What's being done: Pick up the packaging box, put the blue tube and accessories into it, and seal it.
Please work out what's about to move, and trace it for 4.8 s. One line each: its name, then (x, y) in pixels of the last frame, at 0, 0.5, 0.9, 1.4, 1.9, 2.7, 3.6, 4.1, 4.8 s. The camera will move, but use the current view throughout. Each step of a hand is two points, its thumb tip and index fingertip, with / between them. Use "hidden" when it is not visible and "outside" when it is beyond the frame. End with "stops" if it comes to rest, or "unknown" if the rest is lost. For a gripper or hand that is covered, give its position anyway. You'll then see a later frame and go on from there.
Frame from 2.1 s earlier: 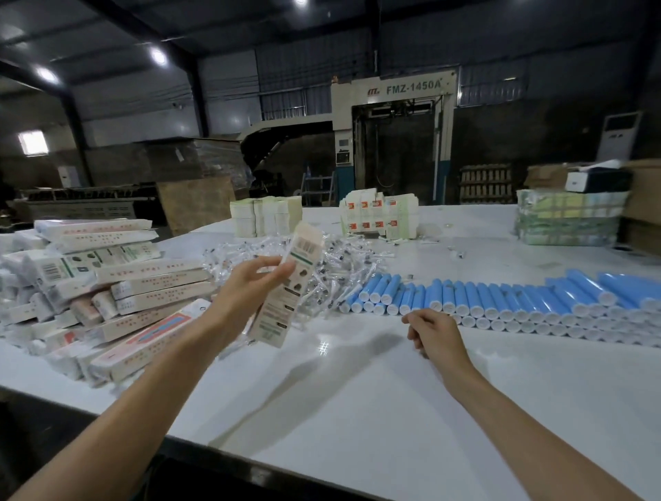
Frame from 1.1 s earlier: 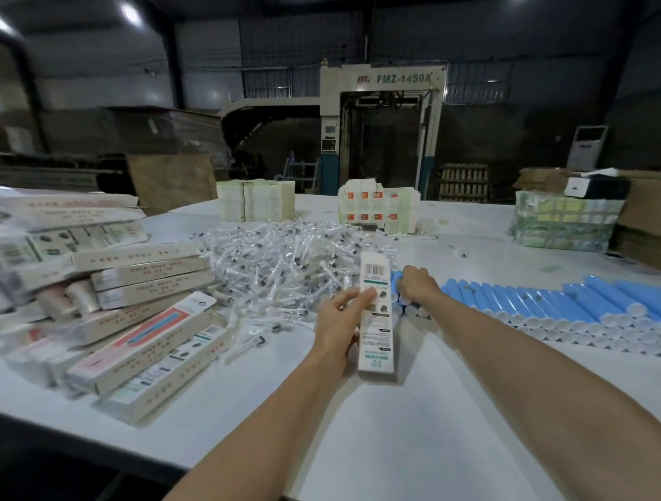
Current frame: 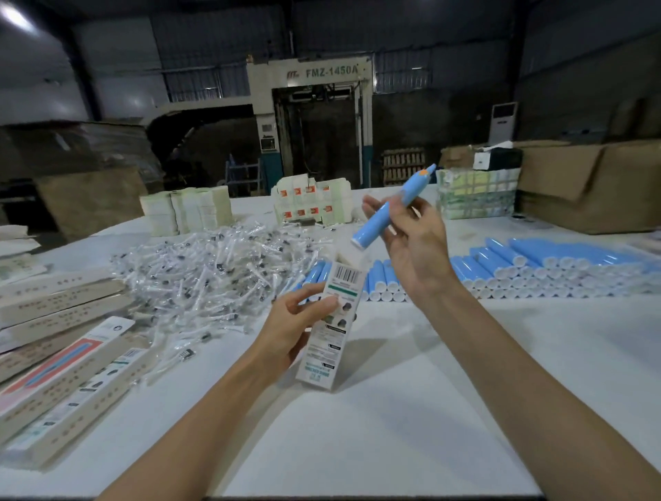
white printed packaging box: (332, 325) (330, 325) (322, 322) (320, 329) (317, 336) (336, 324) (331, 321) (329, 337) (330, 347)
blue tube: (393, 208) (363, 243) hidden hidden hidden hidden hidden hidden hidden
clear-wrapped brush head: (170, 364) (170, 364) (170, 364) (155, 372) (243, 266) (356, 239) hidden hidden hidden
right hand: (393, 199)/(391, 195) (355, 234)/(366, 214) (335, 251)/(345, 226) (162, 366)/(142, 364) (242, 276)/(234, 251) (355, 241)/(360, 226) (336, 280)/(333, 264) (340, 277)/(336, 271) (351, 265)/(334, 279)

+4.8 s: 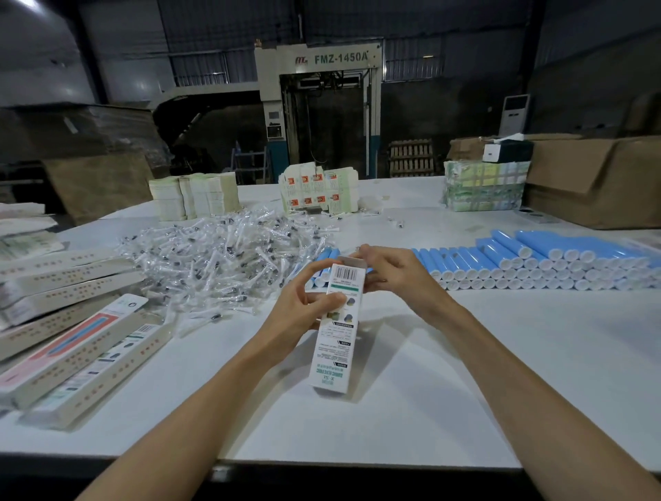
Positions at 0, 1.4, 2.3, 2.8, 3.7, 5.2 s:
white printed packaging box: (338, 327) (350, 343) (347, 311) (354, 298) (355, 298) outside
left hand: (346, 295)/(337, 261) (356, 309)/(350, 271) (352, 282)/(345, 246) (358, 281)/(348, 230) (358, 272)/(345, 240) (374, 319)/(395, 317)
right hand: (360, 249)/(343, 262) (355, 274)/(350, 282) (351, 260)/(347, 241) (366, 235)/(355, 231) (360, 246)/(351, 237) outside

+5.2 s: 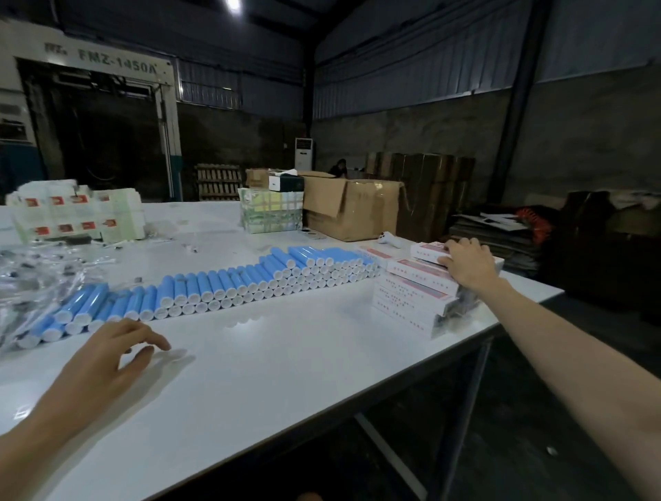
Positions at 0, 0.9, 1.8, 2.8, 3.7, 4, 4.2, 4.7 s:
white printed packaging box: (444, 255) (398, 273) hidden hidden hidden hidden hidden hidden
blue tube: hidden hidden hidden hidden (121, 298) (155, 230) (160, 221) (133, 252)
left hand: (145, 354)/(166, 345) (113, 357)/(114, 354) outside outside/(25, 326) (6, 313)/(47, 314) (45, 309)/(72, 314) (62, 308)/(90, 314) (73, 310)/(101, 319)
right hand: (442, 255)/(449, 248) (142, 302)/(144, 319) (129, 326)/(122, 341) (95, 310)/(91, 290) (121, 331)/(122, 294) (162, 241)/(154, 246) (157, 234)/(162, 219) (116, 257)/(152, 217)

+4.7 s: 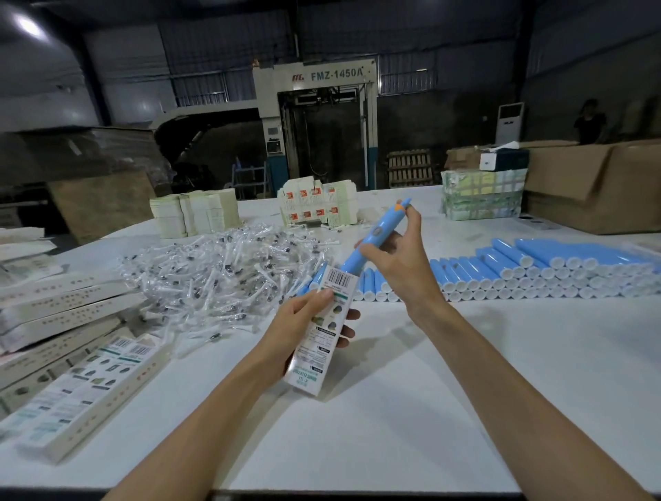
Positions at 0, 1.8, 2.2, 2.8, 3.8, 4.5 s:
white printed packaging box with pink front: (322, 331) hidden (306, 324) (368, 313) (358, 302) (357, 328)
clear-wrapped brush head: hidden hidden (344, 252) (416, 207) hidden hidden
right hand: (362, 243)/(390, 205) (211, 329)/(204, 331) (341, 256)/(338, 251) (415, 207)/(431, 187) (362, 270)/(366, 244) (370, 274)/(364, 276)

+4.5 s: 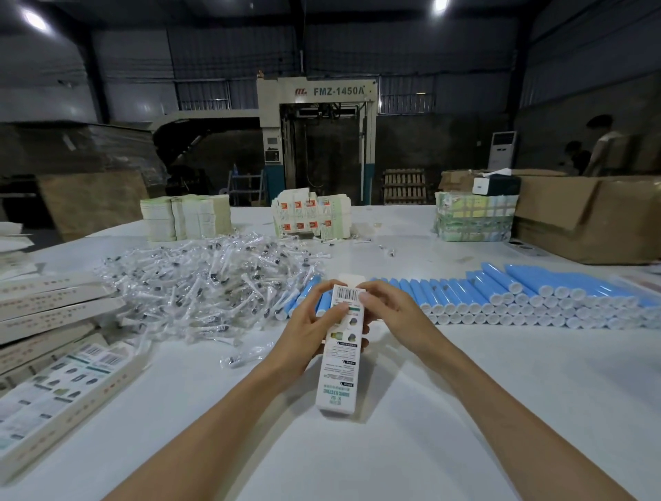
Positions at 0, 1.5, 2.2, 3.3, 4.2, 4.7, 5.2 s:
white printed packaging box with pink front: (342, 349) (346, 366) (343, 356) (493, 290) outside hidden hidden
left hand: (346, 304)/(343, 285) (364, 320)/(356, 282) (350, 307)/(345, 289) (360, 338)/(369, 323) (350, 338)/(365, 336) (322, 325)/(333, 321) (192, 335)/(167, 312)
right hand: (359, 293)/(353, 294) (369, 297)/(367, 299) (359, 296)/(352, 289) (502, 290)/(490, 287) outside (376, 310)/(369, 313) (358, 323)/(347, 321)

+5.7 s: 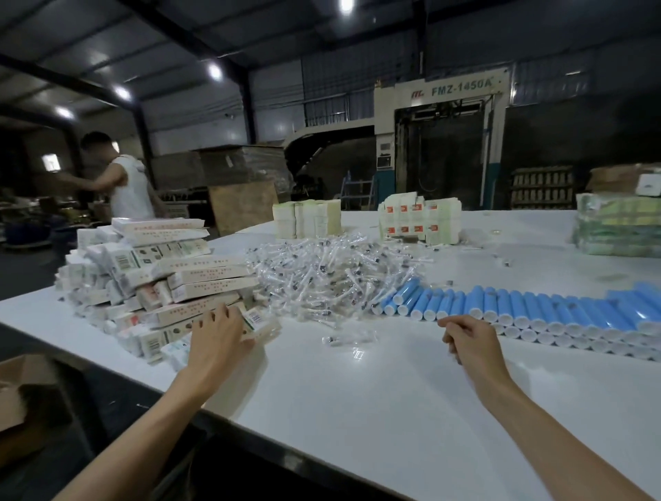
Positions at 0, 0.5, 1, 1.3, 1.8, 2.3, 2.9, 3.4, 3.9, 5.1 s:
white printed packaging box: (243, 333) (348, 298) (370, 302) (352, 300) (357, 301) (380, 306) (395, 324) (389, 325) (314, 277) (405, 323)
blue tube: hidden hidden hidden hidden (402, 297) (468, 254) (454, 233) hidden hidden hidden
clear-wrapped brush head: (349, 338) (349, 338) (349, 338) (349, 338) (349, 338) (349, 338) (349, 338) (349, 338) (344, 343) (422, 240)
left hand: (251, 336)/(234, 316) (374, 281)/(359, 267) (360, 276)/(364, 276) (346, 276)/(348, 277) (357, 277)/(359, 277) (393, 286)/(387, 275) (411, 296)/(407, 276) (407, 295)/(409, 285) (303, 257)/(315, 262) (419, 295)/(405, 279)
right hand: (450, 330)/(438, 326) (450, 330)/(438, 327) (468, 296)/(462, 286) (397, 282)/(403, 284) (401, 298)/(412, 282) (470, 254)/(462, 259) (437, 242)/(475, 198) (418, 269)/(421, 263) (353, 337)/(347, 326) (418, 236)/(423, 217)

